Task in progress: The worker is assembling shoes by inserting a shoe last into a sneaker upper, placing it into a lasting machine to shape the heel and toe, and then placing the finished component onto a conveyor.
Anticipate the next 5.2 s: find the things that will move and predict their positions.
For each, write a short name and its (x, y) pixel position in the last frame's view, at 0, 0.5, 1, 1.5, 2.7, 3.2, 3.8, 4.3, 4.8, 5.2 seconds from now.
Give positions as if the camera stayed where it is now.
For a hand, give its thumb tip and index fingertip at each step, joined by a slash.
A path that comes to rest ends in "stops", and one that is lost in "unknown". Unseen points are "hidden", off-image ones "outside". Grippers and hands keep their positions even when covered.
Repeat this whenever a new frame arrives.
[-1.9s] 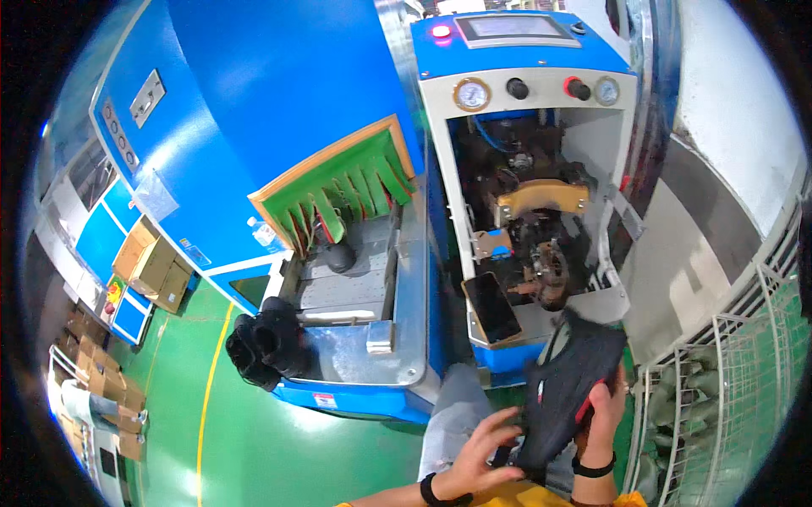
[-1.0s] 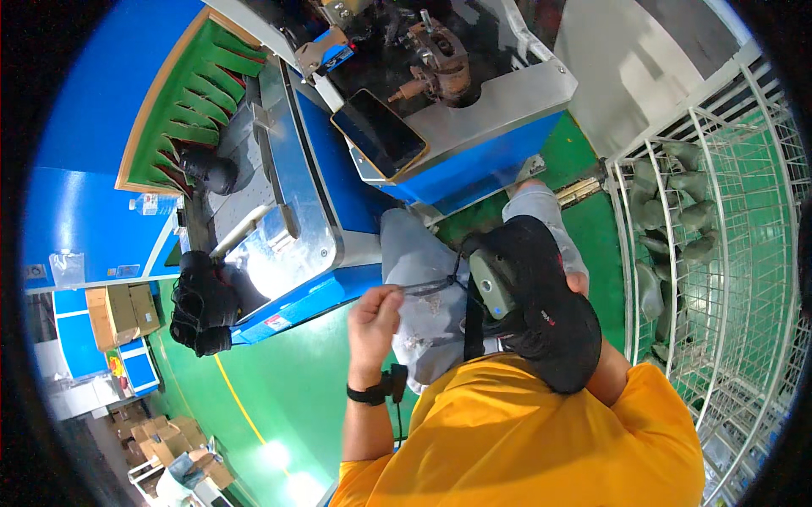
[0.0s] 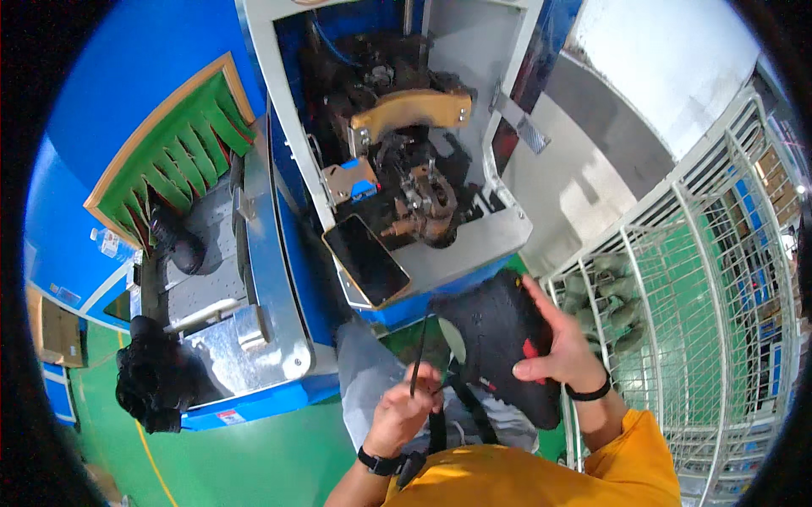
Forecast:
black sneaker with red accent: (501, 345) (507, 167) (480, 162) (481, 171) (470, 415) (496, 399) (530, 390) (381, 414) (180, 355) hidden
gray-green shoe last: (452, 340) (413, 151) (403, 144) (391, 135) (492, 238) (624, 379) (632, 369) hidden hidden hidden
left hand: (418, 400)/(427, 403) (386, 360)/(411, 353) (409, 370)/(430, 361) (456, 374)/(468, 374) (425, 427)/(428, 410) (470, 403)/(461, 389) (472, 401)/(466, 381) (272, 449)/(278, 426) (207, 406)/(193, 407) (159, 255)/(162, 252)
right hand: (516, 372)/(522, 282) (464, 137)/(471, 79) (431, 142)/(441, 81) (460, 174)/(476, 74) (507, 275)/(494, 220) (598, 378)/(616, 387) (623, 372)/(638, 367) (533, 342)/(547, 326) (470, 343)/(481, 310) (459, 341)/(473, 313)

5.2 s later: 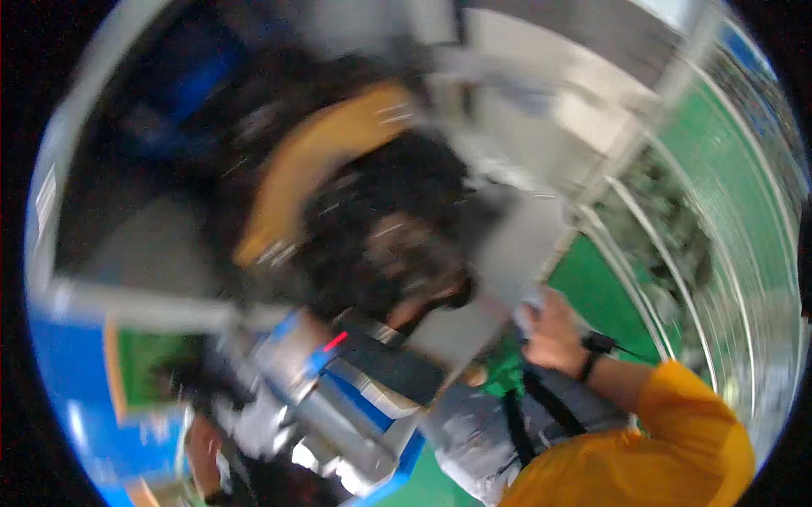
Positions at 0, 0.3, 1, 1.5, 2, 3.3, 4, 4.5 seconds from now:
black sneaker with red accent: (203, 383) (242, 395) (386, 417) (485, 412) (561, 408) (580, 397) (566, 411) (575, 409)
gray-green shoe last: hidden hidden hidden (483, 450) (536, 452) (544, 419) (519, 438) hidden
left hand: (206, 425)/(207, 418) (254, 312)/(249, 291) (374, 484)/(353, 452) (480, 483)/(462, 455) (525, 455)/(504, 428) (466, 482)/(475, 480) (517, 458)/(498, 450) (530, 435)/(523, 413)
right hand: (528, 337)/(530, 302) (522, 331)/(521, 300) (523, 356)/(527, 322) (589, 442)/(529, 424) (610, 427)/(553, 411) (576, 422)/(548, 396) (592, 435)/(558, 364) (594, 462)/(576, 407)

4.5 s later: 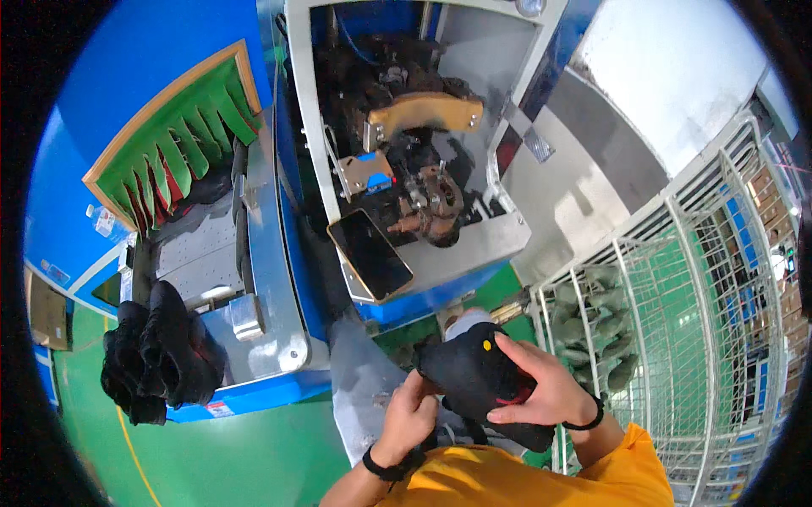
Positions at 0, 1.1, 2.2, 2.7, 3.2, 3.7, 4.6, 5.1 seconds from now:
black sneaker with red accent: (482, 380) (505, 342) (483, 167) (501, 308) (515, 339) (529, 190) (478, 163) (524, 217)
gray-green shoe last: hidden (453, 336) hidden hidden (465, 332) (453, 165) (448, 153) (446, 147)
left hand: (434, 390)/(436, 366) (410, 361)/(421, 370) (401, 338)/(415, 344) (468, 392)/(429, 339) (484, 392)/(463, 353) (415, 306)/(433, 297) (436, 288)/(453, 284) (470, 340)/(482, 342)
right hand: (493, 417)/(496, 336) (515, 376)/(537, 275) (453, 159)/(445, 89) (516, 307)/(512, 221) (533, 346)/(521, 270) (528, 183)/(529, 99) (449, 146)/(450, 81) (520, 205)/(559, 128)

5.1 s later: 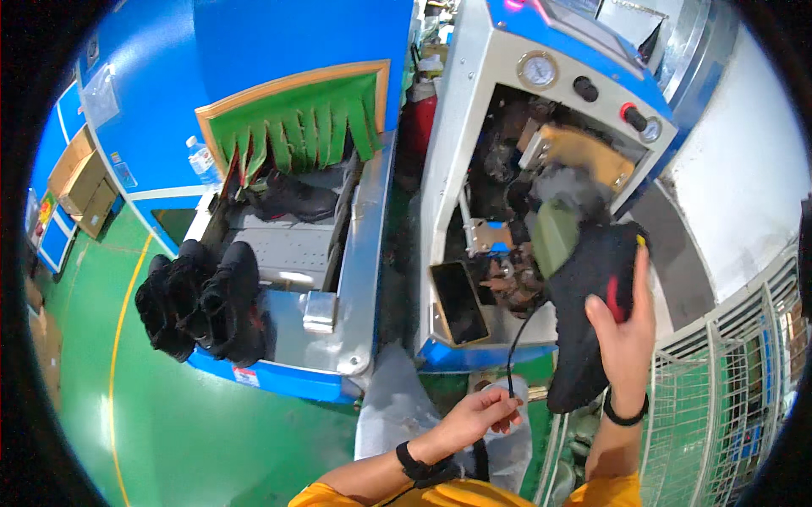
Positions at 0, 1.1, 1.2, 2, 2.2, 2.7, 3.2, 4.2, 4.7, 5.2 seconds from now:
black sneaker with red accent: (233, 304) (233, 304) (233, 304) (233, 304) (233, 304) (233, 304) (233, 304) (232, 343) (240, 352) (242, 426)
black sneaker with red accent: (594, 311) (478, 457) (477, 456) (492, 452) (487, 450) (434, 454) (271, 313) (295, 348) (298, 354) (298, 427)
gray-green shoe last: (554, 237) (577, 340) (578, 360) outside (599, 504) hidden hidden hidden hidden hidden
left hand: (514, 399)/(521, 405) (443, 472)/(449, 450) (441, 469)/(449, 447) (447, 472)/(472, 445) (446, 471)/(453, 451) (383, 479)/(381, 451) (261, 370)/(246, 357) (311, 416)/(285, 396) (313, 417)/(289, 406) (316, 484)/(290, 472)
right hand: (596, 301)/(642, 247) (564, 408)/(588, 353) (559, 423)/(588, 373) (587, 504)/(600, 506) (596, 499)/(610, 501) (565, 427)/(565, 423) (494, 393)/(506, 379) (485, 378)/(499, 364) (489, 374)/(503, 360) (483, 368)/(497, 355)

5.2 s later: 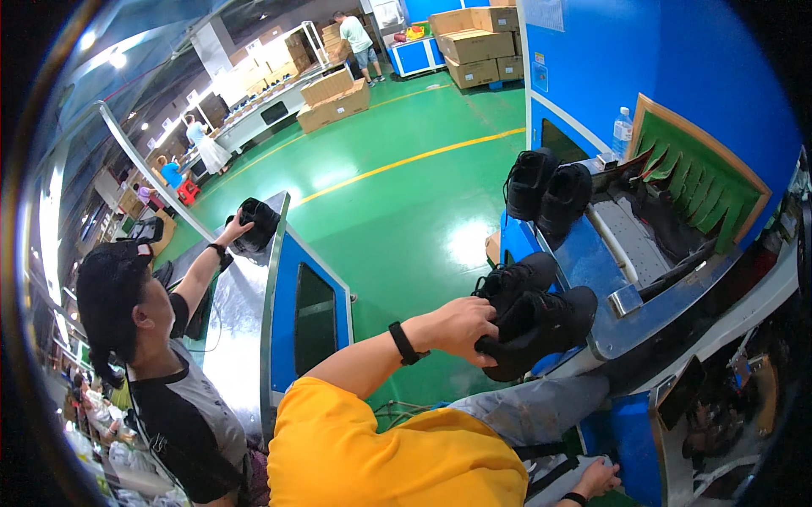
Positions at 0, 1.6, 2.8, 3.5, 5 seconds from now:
black sneaker with red accent: (514, 285) (222, 314) (189, 328) hidden hidden
black sneaker with red accent: (539, 330) (243, 315) (210, 321) hidden hidden
left hand: (490, 363)/(488, 339) (241, 328)/(228, 328) (222, 340)/(203, 352) (231, 303)/(214, 305) (656, 197)/(641, 182)
right hand: (605, 462)/(619, 468) (611, 480)/(624, 482) (601, 467)/(616, 472) (580, 478)/(599, 479) (579, 481)/(587, 488)

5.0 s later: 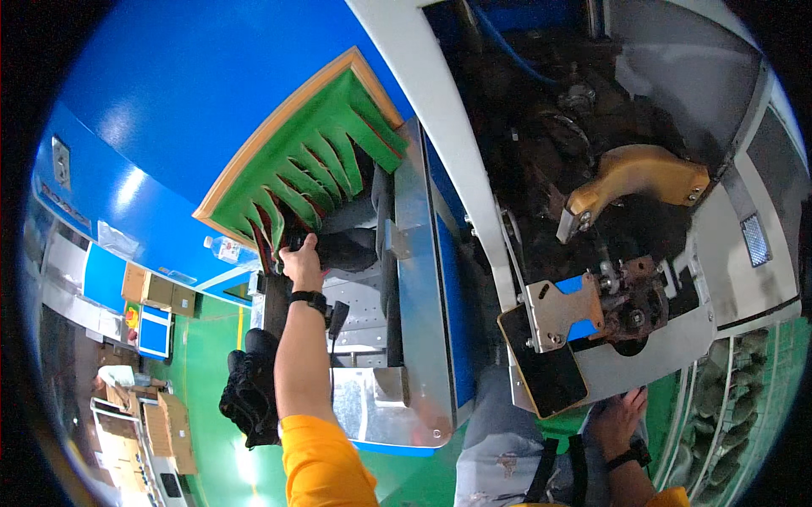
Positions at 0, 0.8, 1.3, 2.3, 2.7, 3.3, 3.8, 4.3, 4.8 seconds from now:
black sneaker with red accent: (332, 250) (354, 405) (354, 427) (484, 478) (457, 493) outside (571, 492) (575, 487) (593, 491)
left hand: (308, 242)/(289, 254) (333, 395)/(309, 377) (353, 427)/(331, 409) outside/(429, 498) outside/(438, 484) (511, 498)/(508, 457) (506, 474)/(504, 467) (517, 473)/(516, 470) (414, 448)/(415, 439)
right hand: (607, 402)/(620, 392) (602, 407)/(617, 386) (598, 409)/(613, 391) (606, 411)/(617, 392) (578, 449)/(599, 410) outside/(566, 461) outside/(590, 464) (591, 506)/(584, 456) (616, 498)/(600, 453)

